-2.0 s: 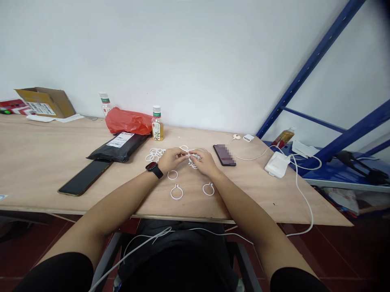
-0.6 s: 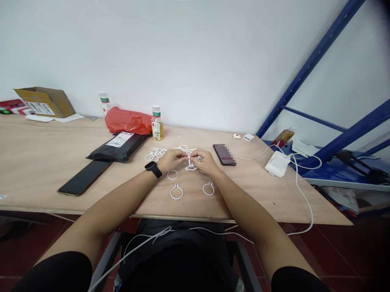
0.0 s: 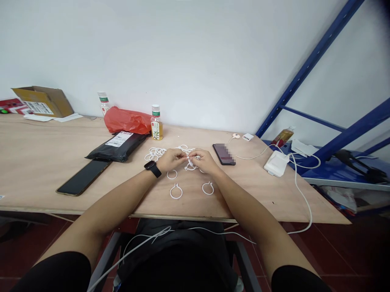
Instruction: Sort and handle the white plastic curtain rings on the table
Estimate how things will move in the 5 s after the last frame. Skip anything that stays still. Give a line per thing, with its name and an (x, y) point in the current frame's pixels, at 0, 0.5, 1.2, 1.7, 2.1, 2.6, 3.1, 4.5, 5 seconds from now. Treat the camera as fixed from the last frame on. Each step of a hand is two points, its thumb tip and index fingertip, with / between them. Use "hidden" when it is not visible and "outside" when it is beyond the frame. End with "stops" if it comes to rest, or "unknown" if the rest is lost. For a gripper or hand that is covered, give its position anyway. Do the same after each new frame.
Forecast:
white plastic curtain ring: (189, 160) (182, 151) (183, 159) (169, 151) hidden hidden hidden hidden hidden
white plastic curtain ring: hidden hidden (191, 158) (190, 158) (192, 156) (192, 158) (189, 156) (188, 161) (170, 148)
left hand: (189, 158)/(186, 160) (180, 147)/(178, 149) (184, 154)/(181, 154) (169, 147)/(167, 148) (171, 148)/(172, 146) (191, 160)/(190, 157) (188, 156)/(188, 155) (188, 158)/(187, 160) (172, 147)/(173, 145)
right hand: (190, 157)/(189, 159) (190, 157)/(186, 155) (193, 155)/(192, 156) (193, 155)/(192, 155) (194, 155)/(192, 152) (194, 157)/(191, 154) (191, 157)/(188, 153) (190, 158)/(188, 160) (184, 167)/(179, 166)

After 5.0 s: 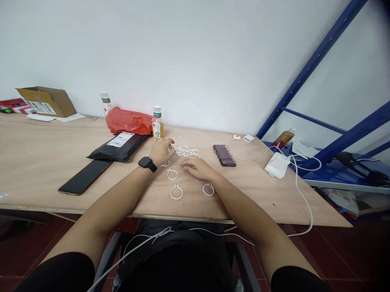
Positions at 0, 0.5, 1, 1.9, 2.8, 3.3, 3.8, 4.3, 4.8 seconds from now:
white plastic curtain ring: (172, 174) (181, 171) (184, 169) (187, 158) (187, 162) (173, 151) hidden hidden hidden
left hand: (173, 148)/(173, 146) (174, 151)/(173, 152) (178, 159)/(181, 162) (187, 159)/(187, 159) (188, 160)/(187, 161) (176, 149)/(176, 149) (174, 154)/(175, 150) (178, 155)/(180, 156) (189, 156)/(188, 156)
right hand: (185, 167)/(179, 166) (183, 170)/(181, 172) (183, 175)/(181, 168) (188, 158)/(186, 158) (190, 159)/(188, 161) (193, 158)/(190, 154) (190, 163)/(188, 154) (190, 161)/(187, 153) (189, 156)/(186, 155)

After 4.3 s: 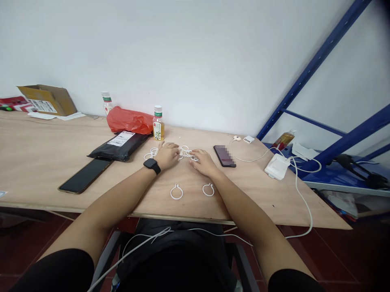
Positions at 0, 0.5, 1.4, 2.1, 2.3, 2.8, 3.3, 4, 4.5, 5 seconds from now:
white plastic curtain ring: (193, 157) (188, 155) (189, 160) (169, 153) hidden hidden hidden hidden hidden hidden
white plastic curtain ring: hidden hidden hidden (179, 156) (179, 156) (181, 156) (187, 156) (187, 161) (182, 159) hidden
left hand: (178, 155)/(180, 156) (189, 157)/(189, 156) (189, 155)/(188, 156) (168, 147)/(166, 149) (171, 151)/(172, 148) (180, 159)/(180, 160) (188, 158)/(187, 160) (189, 158)/(187, 160) (182, 155)/(182, 156) (173, 156)/(172, 157)
right hand: (190, 161)/(188, 153) (190, 157)/(186, 155) (190, 156)/(189, 157) (191, 156)/(189, 156) (191, 156)/(188, 156) (191, 157)/(188, 156) (189, 158)/(186, 157) (190, 158)/(187, 158) (189, 158)/(186, 157) (179, 186)/(174, 169)

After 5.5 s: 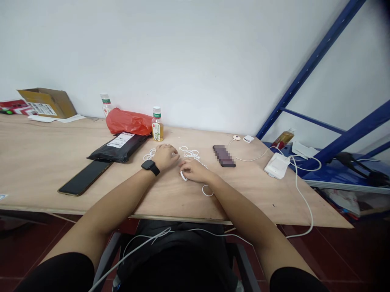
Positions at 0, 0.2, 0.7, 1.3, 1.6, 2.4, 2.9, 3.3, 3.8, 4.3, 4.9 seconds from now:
white plastic curtain ring: (183, 175) (186, 166) (188, 163) (186, 158) (186, 159) (186, 159) hidden hidden hidden hidden hidden
white plastic curtain ring: (208, 190) (208, 190) (208, 190) (208, 190) (208, 190) (208, 190) (208, 190) (208, 190) (196, 176) (190, 162) (188, 156)
left hand: (179, 155)/(177, 155) (184, 154)/(184, 158) (189, 160)/(190, 161) (188, 157)/(186, 156) (187, 157)/(186, 158) (188, 157)/(187, 158) (175, 155)/(175, 155) (196, 175)/(199, 176) (199, 182)/(190, 177) (190, 166)/(192, 160) (189, 157)/(189, 156)
right hand: (183, 173)/(180, 174) (187, 163)/(183, 163) (187, 160)/(185, 154) (189, 157)/(188, 157) (190, 157)/(187, 158) (189, 157)/(187, 158) (190, 156)/(188, 155) (195, 152)/(193, 152) (198, 151)/(195, 151) (194, 154)/(191, 153) (191, 156)/(188, 158)

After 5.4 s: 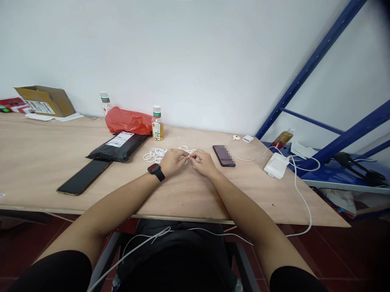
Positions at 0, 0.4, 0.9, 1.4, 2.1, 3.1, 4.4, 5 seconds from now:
white plastic curtain ring: hidden hidden hidden (190, 157) (189, 155) (188, 156) (174, 163) hidden
left hand: (189, 157)/(190, 158) (176, 158)/(177, 159) (179, 161)/(181, 160) (187, 166)/(189, 165) (187, 158)/(190, 154) (188, 156)/(188, 153) (176, 155)/(175, 155) (186, 161)/(185, 161)
right hand: (191, 157)/(189, 159) (194, 157)/(191, 154) (187, 164)/(184, 160) (196, 157)/(188, 154) (193, 158)/(186, 150) (190, 156)/(186, 155) (193, 164)/(187, 163) (191, 164)/(185, 164)

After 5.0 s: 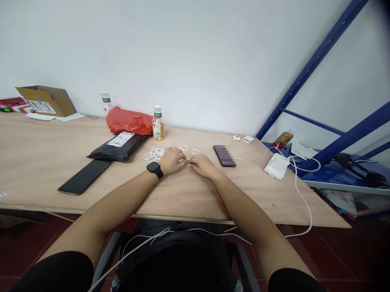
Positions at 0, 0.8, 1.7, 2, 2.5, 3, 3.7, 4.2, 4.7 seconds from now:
white plastic curtain ring: (186, 161) (188, 158) (186, 157) (180, 159) (179, 159) hidden hidden hidden hidden
white plastic curtain ring: (195, 152) (195, 152) (195, 152) (195, 152) (195, 152) (195, 152) (191, 153) (187, 156) (187, 161)
left hand: (186, 161)/(186, 161) (188, 158)/(188, 159) (187, 155)/(187, 155) (180, 154)/(180, 154) (178, 157)/(177, 157) (181, 157)/(180, 157) (183, 154)/(183, 151) (187, 156)/(187, 156) (188, 157)/(187, 159)
right hand: (191, 165)/(185, 164) (190, 157)/(188, 157) (191, 155)/(188, 155) (201, 154)/(196, 152) (194, 159)/(194, 157) (195, 156)/(194, 152) (192, 157)/(190, 153) (189, 157)/(188, 155) (189, 157)/(188, 158)

